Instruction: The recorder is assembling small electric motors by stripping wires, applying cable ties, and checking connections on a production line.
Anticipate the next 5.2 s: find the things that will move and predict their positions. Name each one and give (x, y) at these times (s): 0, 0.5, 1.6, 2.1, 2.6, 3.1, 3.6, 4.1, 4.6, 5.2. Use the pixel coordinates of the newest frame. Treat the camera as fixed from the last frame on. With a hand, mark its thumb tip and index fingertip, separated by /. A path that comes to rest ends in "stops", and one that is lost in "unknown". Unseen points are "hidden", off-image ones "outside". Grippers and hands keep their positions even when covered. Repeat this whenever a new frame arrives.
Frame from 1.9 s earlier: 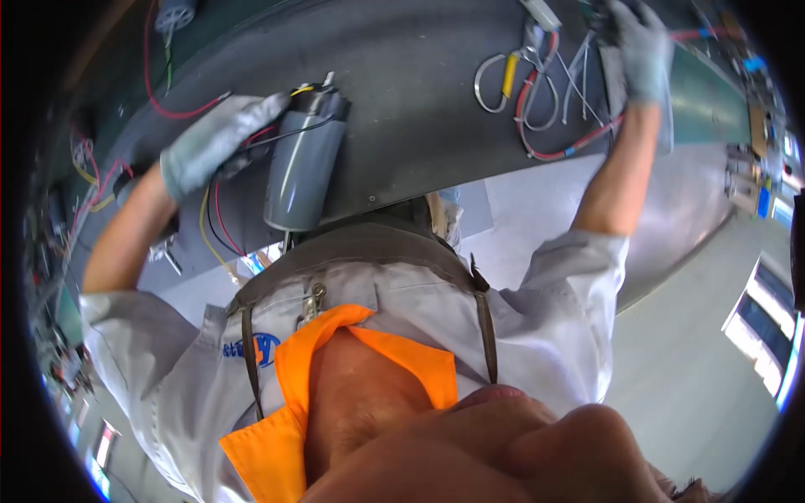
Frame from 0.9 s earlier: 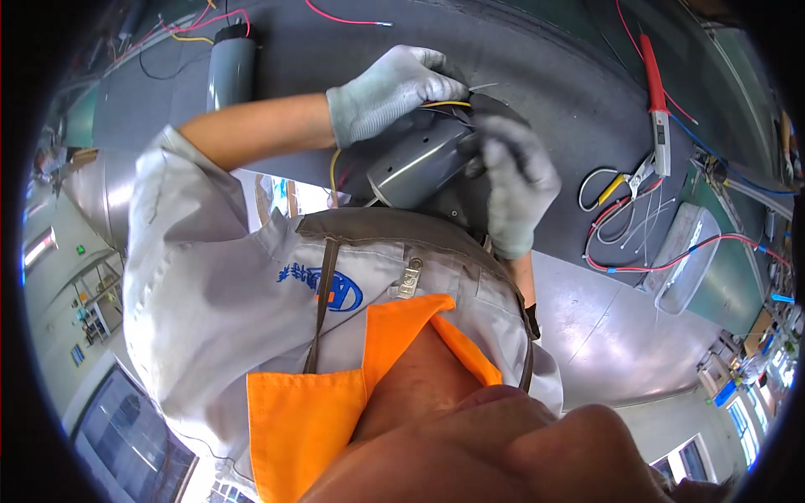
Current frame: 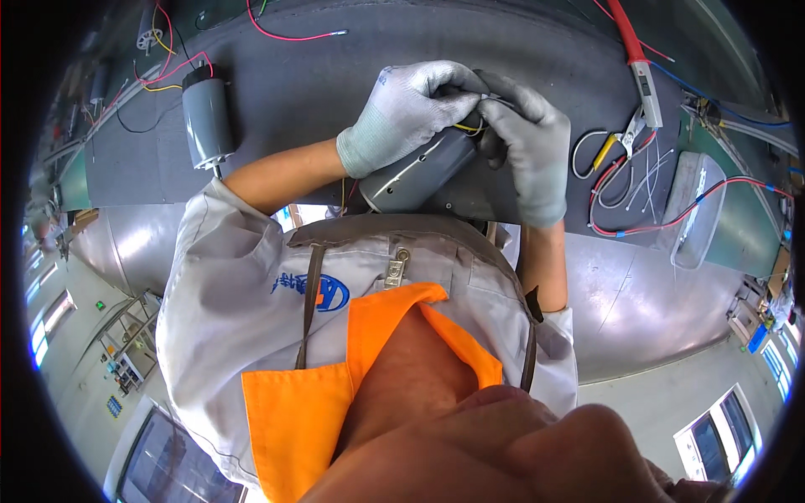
gray cylindrical motor with wires: (421, 174) (438, 171) (420, 173) (424, 168) (430, 162) (430, 162) (429, 165) outside stops
scissors with yellow handle: (616, 151) (616, 151) (620, 147) (610, 172) (724, 254) (531, 168) (550, 156) stops
blue test lead with clip: (698, 97) (698, 97) (698, 97) (698, 97) (698, 97) (698, 97) (698, 97) (698, 97) (585, 119) (549, 208)
white cable tie: (488, 97) (502, 95) (543, 108) (555, 104) (507, 70) (513, 85) hidden hidden hidden hidden
left hand: (472, 103)/(477, 93) (460, 115)/(468, 96) (480, 141)/(490, 114) (509, 121)/(507, 112) (482, 60)/(510, 57) (542, 68)/(527, 35) (400, 190)/(400, 116) outside (401, 128)/(423, 134) (440, 89)/(455, 90)
right hand: (484, 105)/(478, 85) (539, 81)/(540, 78) (607, 165)/(631, 161) (606, 209)/(627, 162) (719, 248)/(728, 213) (517, 193)/(540, 145) (467, 177)/(477, 173) (578, 42)/(584, 28) (516, 120)/(510, 114) (468, 124)/(469, 82)

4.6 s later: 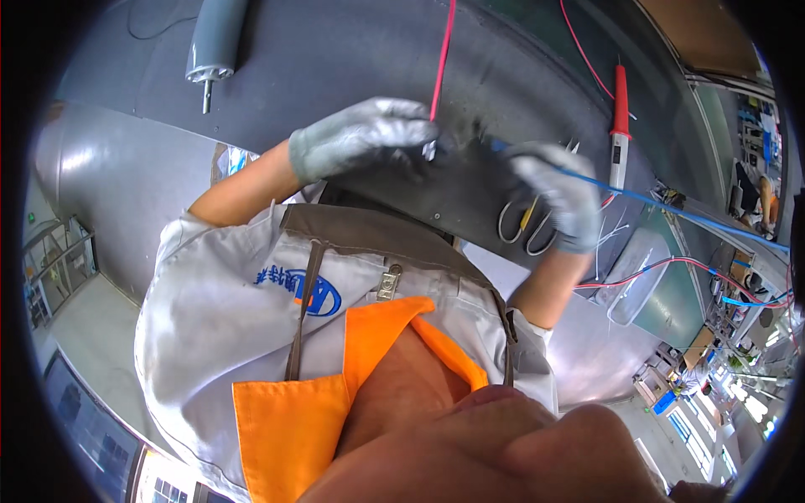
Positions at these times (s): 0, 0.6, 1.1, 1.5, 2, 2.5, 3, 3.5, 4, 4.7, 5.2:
gray cylindrical motor with wires: hidden hidden hidden hidden hidden hidden outside outside (429, 98) (382, 142) (406, 157)
scissors with yellow handle: (538, 207) (538, 207) (538, 207) (538, 207) (538, 207) (538, 207) (560, 183) (552, 196) stops
red and gray test probe: (620, 130) (620, 130) (620, 130) (586, 71) (566, 54) (626, 148) stops
blue test lead with clip: (597, 184) (580, 240) (554, 181) (558, 168) (570, 153) (594, 156) hidden hidden hidden (697, 244) (697, 244)
white cable tie: hidden hidden hidden hidden hidden hidden hidden hidden (612, 234) (518, 160) (503, 169)
left hand: (436, 130)/(443, 143) (492, 112)/(495, 118) (453, 85)/(473, 93) (440, 69)/(464, 78) (429, 69)/(450, 68) outside outside outside (452, 98)/(450, 56) (424, 106)/(402, 84) (450, 105)/(411, 115)
right hand: (527, 162)/(521, 155) (513, 153)/(507, 115) (535, 160)/(577, 116) (594, 105)/(610, 91) (582, 86)/(591, 69) (576, 159)/(572, 136) (510, 191)/(534, 170) (548, 243)/(568, 229) (585, 254)/(593, 240) (537, 152)/(534, 138) (539, 162)/(528, 143)

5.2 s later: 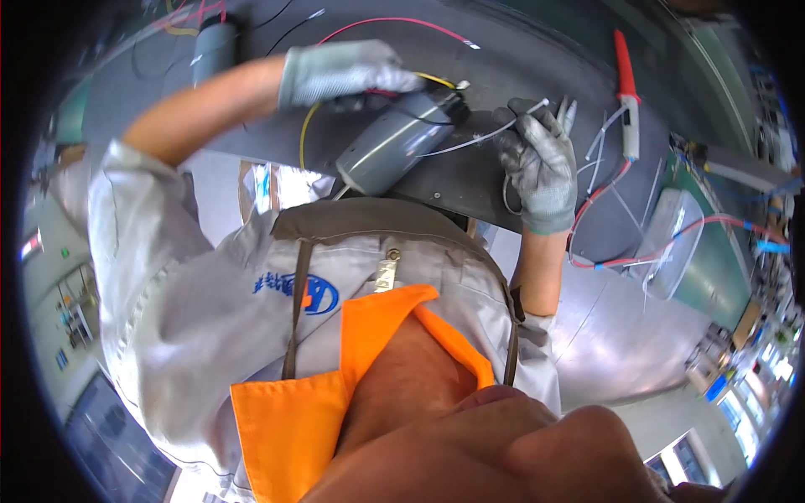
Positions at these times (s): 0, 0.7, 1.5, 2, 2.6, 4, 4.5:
gray cylindrical motor with wires: (399, 142) (388, 145) (408, 152) (403, 150) (407, 151) (418, 160) (409, 140)
scissors with yellow handle: (553, 145) (553, 145) (553, 145) (553, 145) (553, 145) (553, 145) (526, 185)
white cable tie: (491, 133) (432, 65) (484, 93) (479, 90) (481, 97) (467, 92) (527, 104)
left hand: (422, 82)/(391, 100) (426, 78)/(423, 84) (459, 99)/(466, 90) (457, 94)/(461, 91) (463, 100)/(473, 91) (422, 133)/(445, 118) (489, 121)/(493, 112)
right hand: (525, 119)/(511, 103) (438, 117)/(435, 93) (474, 100)/(471, 75) (487, 104)/(497, 74) (474, 105)/(473, 83) (483, 35)/(474, 32) (504, 235)/(528, 199)

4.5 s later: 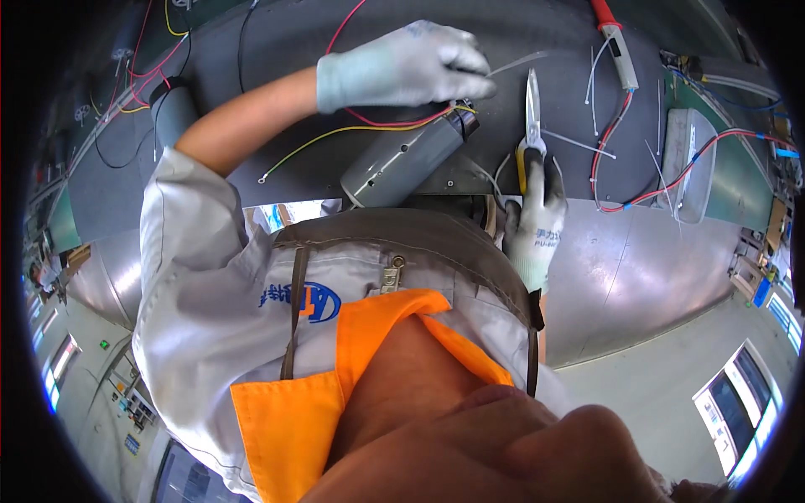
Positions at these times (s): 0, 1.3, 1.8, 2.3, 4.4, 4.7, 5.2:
gray cylindrical motor with wires: (405, 158) (411, 134) outside stops
scissors with yellow handle: (532, 145) (562, 132) stops
red and gray test probe: (611, 30) (611, 30) (611, 30) (611, 30) (611, 30) (606, 24) outside
blue test lead with clip: (717, 94) (717, 94) (717, 94) (737, 76) (600, 100) (572, 62) (566, 61)
left hand: (476, 95)/(477, 83) (387, 173)/(385, 116) outside (412, 82)/(434, 86) (429, 34)/(458, 37) (390, 22)/(425, 19) (386, 25)/(412, 17)
right hand: (525, 200)/(538, 159) (429, 168)/(434, 171) (555, 47)/(556, 32) (664, 43)/(661, 46) (462, 58)/(449, 15) (607, 44)/(626, 26) outside

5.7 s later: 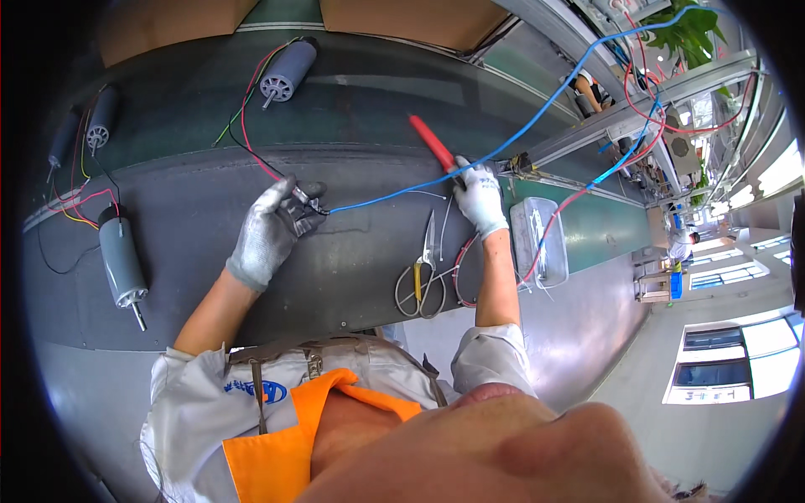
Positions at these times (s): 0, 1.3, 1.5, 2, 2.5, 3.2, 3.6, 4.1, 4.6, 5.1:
gray cylindrical motor with wires: (122, 258) (306, 282) (341, 283) (293, 279) (286, 254) (288, 274) (289, 289) (280, 296) (294, 299) (297, 303)
blue test lead with clip: (415, 189) hidden hidden hidden hidden hidden hidden (530, 172) stops
white cable tie: hidden hidden hidden hidden hidden hidden (349, 235) (335, 230) (321, 224) (330, 229)
left hand: (280, 183)/(301, 187) (313, 292)/(297, 234) (341, 321)/(318, 256) (306, 254)/(293, 196) (277, 209)/(261, 241) (281, 212)/(269, 238) (274, 229)/(254, 253) (272, 233)/(268, 257) (299, 238)/(300, 234) (314, 239)/(316, 232)
right hand: (447, 187)/(450, 156) (346, 275)/(350, 270) (357, 306)/(360, 303) (338, 258)/(329, 226) (231, 314)/(238, 294) (436, 183)/(435, 179) (380, 228)/(380, 222) (301, 271)/(302, 260) (333, 232)/(328, 213) (334, 229)/(324, 207)

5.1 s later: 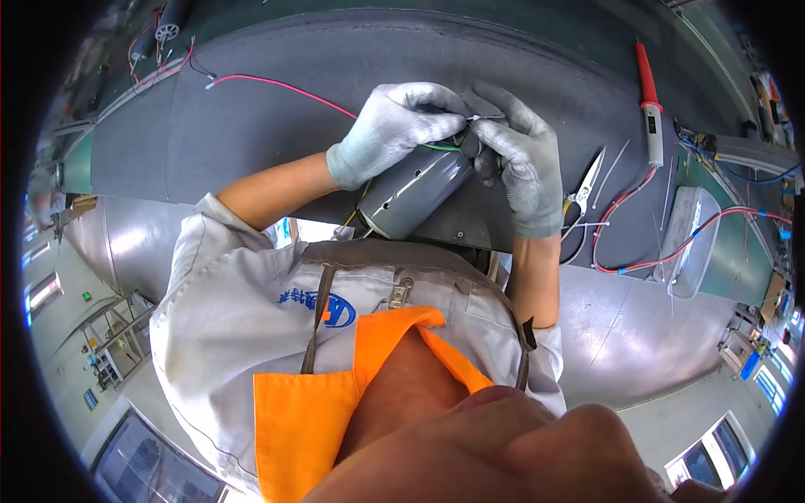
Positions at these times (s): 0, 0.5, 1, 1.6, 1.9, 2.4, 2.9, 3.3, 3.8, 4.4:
gray cylindrical motor with wires: (415, 191) (426, 192) (412, 189) (407, 193) (411, 194) (421, 201) (419, 193) (419, 193) (419, 193) (482, 24)
scissors with yellow handle: (579, 205) (579, 205) (579, 205) (579, 205) (566, 204) (610, 210) (521, 192) (524, 187) (578, 167) (593, 176)
white cable tie: (483, 118) (492, 133) (494, 101) (502, 130) (503, 141) (493, 121) (497, 99) (484, 100) hidden hidden
left hand: (460, 124)/(464, 116) (454, 129)/(466, 110) (457, 146)/(460, 135) (417, 166)/(448, 140) (464, 150)/(481, 125) (471, 92)/(498, 88) (488, 61)/(503, 80) (457, 54)/(481, 63) (302, 243)/(338, 213) outside
right hand: (488, 120)/(483, 90) (517, 128)/(515, 127) (529, 85)/(515, 78) (515, 99)/(515, 100) (538, 244)/(562, 227) (582, 223)/(605, 187) (504, 226)/(531, 167) (511, 224)/(529, 164) (562, 176)/(588, 152) (511, 43)/(505, 44)

